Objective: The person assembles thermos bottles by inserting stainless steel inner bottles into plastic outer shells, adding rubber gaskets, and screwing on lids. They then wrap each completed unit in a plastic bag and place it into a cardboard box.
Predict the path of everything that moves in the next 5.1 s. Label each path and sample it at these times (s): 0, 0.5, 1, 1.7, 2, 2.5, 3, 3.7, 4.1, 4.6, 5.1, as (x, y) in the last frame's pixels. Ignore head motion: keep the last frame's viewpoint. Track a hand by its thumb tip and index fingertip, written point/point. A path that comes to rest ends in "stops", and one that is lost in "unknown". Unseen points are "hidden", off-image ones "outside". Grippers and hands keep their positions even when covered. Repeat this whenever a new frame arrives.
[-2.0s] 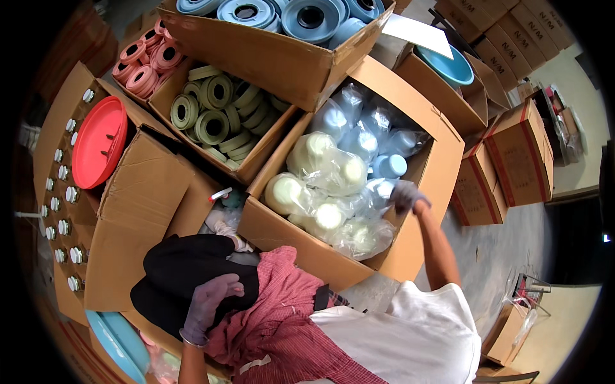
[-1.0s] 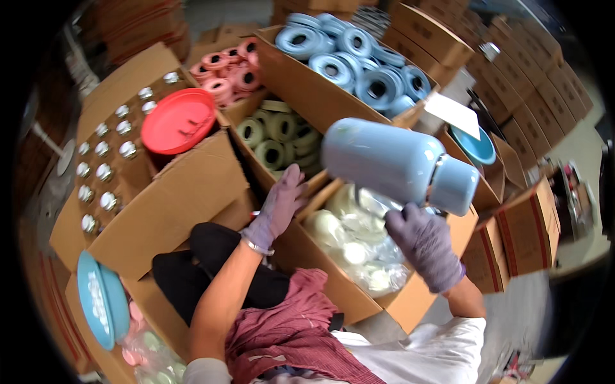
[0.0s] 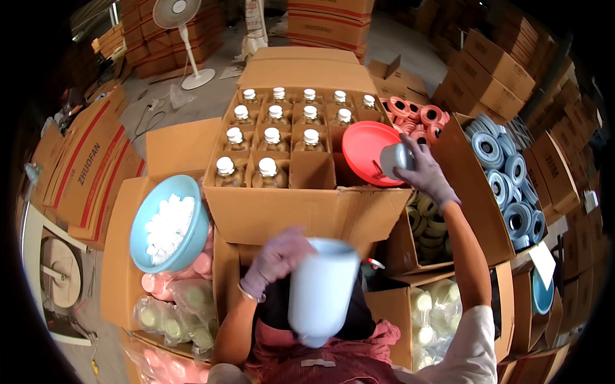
light blue thermos shell: (322, 290) (306, 301) (307, 308) (283, 324) (276, 318) (296, 256) (305, 268) (319, 311) stops
light blue cup cap: (396, 159) (378, 152) stops
silver inner bottle: (269, 174) (263, 175) (281, 196) (295, 288) (300, 309) (329, 237) (364, 252) (317, 284) stops
blue screw-on thermos base: (516, 220) (516, 220) (516, 220) (516, 220) (516, 220) (516, 220) (516, 220) (515, 222) (463, 196) (326, 223) (348, 248)
left hand: (306, 255)/(309, 255) (279, 282)/(288, 275) (233, 172)/(271, 163) (250, 330)/(241, 311) (261, 335)/(259, 313) (280, 274)/(270, 259) (261, 271)/(253, 255) (309, 295)/(321, 275) (387, 237)/(380, 198) (317, 230)/(316, 213) (344, 284)/(351, 245)
right hand: (397, 171)/(403, 137) (258, 186)/(261, 162) (312, 237)/(295, 213) (333, 359)/(330, 311) (322, 343)/(306, 295) (338, 269)/(352, 219) (372, 271)/(375, 226) (512, 229)/(513, 213) (454, 218)/(474, 192) (344, 237)/(350, 205) (331, 268)/(329, 247)

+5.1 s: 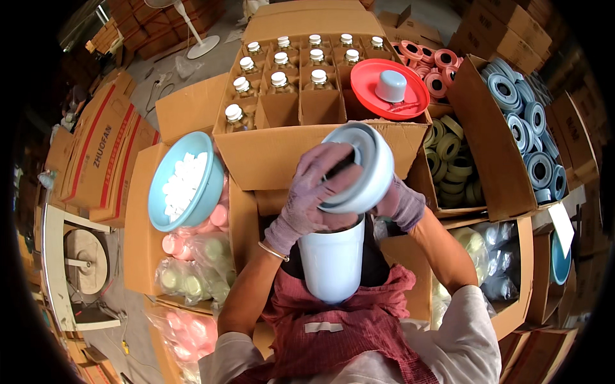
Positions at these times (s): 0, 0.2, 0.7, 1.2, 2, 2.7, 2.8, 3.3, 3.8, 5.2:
light blue thermos shell: (332, 257) (332, 257) (327, 258) (332, 264) (336, 272) (348, 272) (354, 258) (358, 246) (363, 242) (350, 234)
blue screw-on thermos base: (356, 168) (332, 188) (323, 207) (333, 216) (338, 231) (405, 261) (414, 258) (424, 252) (426, 260) (415, 223)
left hand: (357, 214)/(360, 168) (326, 222)/(335, 181) (307, 234)/(322, 203) (323, 232)/(329, 216) (310, 229)/(316, 218) (331, 262)/(333, 251) (335, 257)/(340, 247) (345, 231)/(350, 219) (372, 240)/(378, 232) (329, 212)/(331, 211)
right hand: (344, 199)/(340, 174) (361, 176)/(355, 191) (351, 182)/(333, 187) (350, 192)/(328, 197) (348, 204)/(335, 221) (407, 262)/(399, 229) (416, 238)/(404, 221) (409, 223)/(402, 208) (421, 220)/(397, 217) (415, 215)/(406, 187)

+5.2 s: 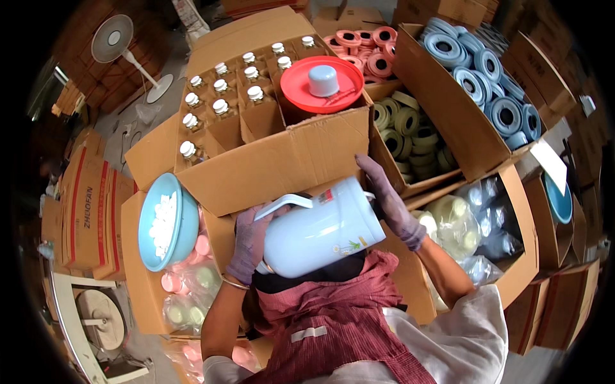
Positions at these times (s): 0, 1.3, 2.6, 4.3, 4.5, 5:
light blue thermos shell: (315, 233) (235, 129) (262, 245) (307, 258) (308, 262) (309, 265)
light blue cup cap: (323, 81) (303, 144) hidden (270, 208) (265, 211) (265, 215)
blue screw-on thermos base: (365, 208) (194, 119) (288, 218) (347, 285) (343, 292) (343, 297)
red pronged wrench: (340, 97) (340, 97) (306, 212) (333, 92) stops
clear plastic bag: hidden hidden hidden hidden (491, 220) (471, 198)
left hand: (283, 218)/(286, 216) (236, 161)/(254, 141) (239, 225)/(249, 223) (250, 199)/(251, 186) (249, 193)/(257, 189) (244, 176)/(260, 175)
right hand: (365, 200)/(351, 175) (302, 171)/(320, 122) (302, 212)/(293, 213) (494, 162)/(494, 162) (483, 217)/(488, 225) (474, 192)/(468, 193)

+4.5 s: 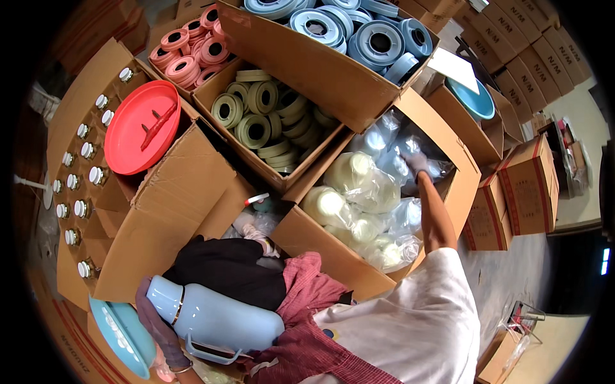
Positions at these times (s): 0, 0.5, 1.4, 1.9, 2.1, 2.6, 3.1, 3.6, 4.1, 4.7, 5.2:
light blue thermos shell: (230, 321) (233, 322) (224, 315) (224, 315) (224, 315) (224, 315) (236, 318) (248, 320) (452, 170) (426, 191) (426, 191)
light blue cup cap: (165, 298) (170, 296) (168, 290) (168, 290) (168, 290) (168, 290) (183, 287) (190, 299) (448, 139) (437, 184) (437, 184)
clear plastic bag: (408, 154) (370, 158) (154, 167) (136, 205) (128, 196) (175, 226) (213, 295) (243, 298) (446, 155) (431, 182) (431, 182)
left hand: (141, 296)/(147, 281) (130, 278)/(141, 264) (125, 210)/(133, 197) (105, 226)/(112, 214) (97, 221)/(106, 202) (134, 279)/(133, 270) (246, 348)/(231, 345) (337, 352)/(350, 337) (306, 310)/(313, 295) (261, 284)/(272, 272) (255, 283)/(267, 272)
right hand: (398, 155)/(407, 159) (371, 151)/(364, 153) (114, 167)/(117, 127) (164, 250)/(132, 197) (165, 216)/(161, 200) (200, 204)/(196, 194) (278, 302)/(272, 299) (275, 303)/(263, 278) (437, 191)/(444, 185) (411, 210)/(413, 210) (388, 172)/(399, 155)

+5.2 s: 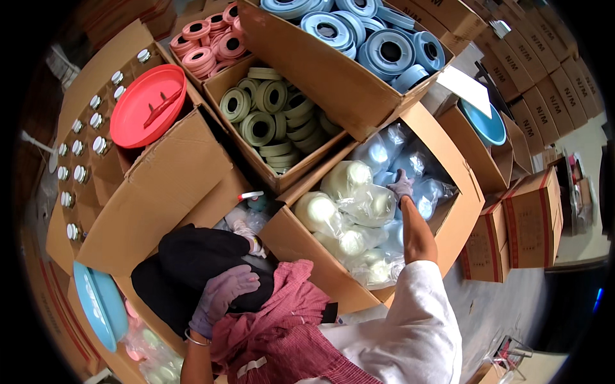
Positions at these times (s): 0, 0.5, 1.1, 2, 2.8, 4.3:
light blue thermos shell: (385, 181) (298, 192) (142, 297) (121, 325) (180, 335) (130, 272)
light blue cup cap: (405, 191) (417, 218) (110, 131) (145, 116) stops
silver inner bottle: (75, 231) (75, 231) (75, 231) (62, 233) hidden (209, 278)
left hand: (229, 276)/(245, 268) (240, 164)/(242, 139) (128, 259)/(134, 260) (63, 265)/(71, 243) (185, 335)/(164, 322) (104, 278)/(108, 268)
right hand: (386, 187)/(399, 170) (414, 261)/(433, 210) (141, 138)/(101, 118) (56, 244)/(37, 226) (233, 348)/(195, 314) (180, 316)/(150, 243)

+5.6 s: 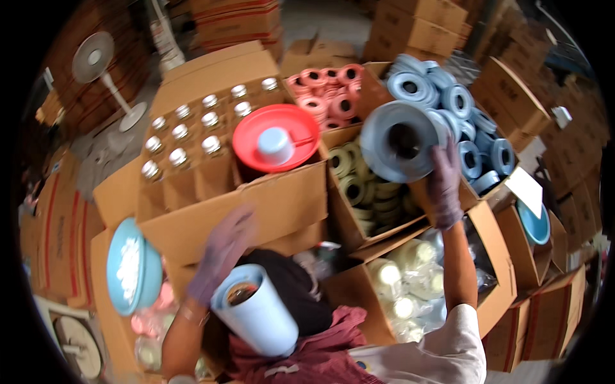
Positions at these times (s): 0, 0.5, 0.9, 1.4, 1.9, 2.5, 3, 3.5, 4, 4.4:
light blue thermos shell: (256, 312) (256, 312) (256, 312) (256, 312) (262, 324) (285, 333) (305, 332) (296, 312) (287, 315) (279, 316)
blue screw-on thermos base: (400, 141) (230, 202) (206, 220) (228, 267) (251, 289) (324, 306) (351, 312) (354, 310) (343, 299) (330, 299)
left hand: (248, 228)/(255, 212) (217, 233)/(217, 197) (183, 234)/(196, 218) (223, 295)/(218, 264) (249, 325)/(240, 289) (256, 305)/(260, 295) (264, 329)/(267, 318) (266, 314)/(268, 308) (252, 300)/(256, 292) (245, 303)/(248, 292)
right hand: (433, 145)/(431, 126) (238, 219)/(219, 195) (227, 241)/(203, 219) (266, 236)/(264, 245) (250, 264)/(240, 276) (307, 334)/(306, 301) (332, 295)/(324, 284) (349, 273)/(329, 273) (342, 287)/(327, 265) (324, 275)/(312, 257)

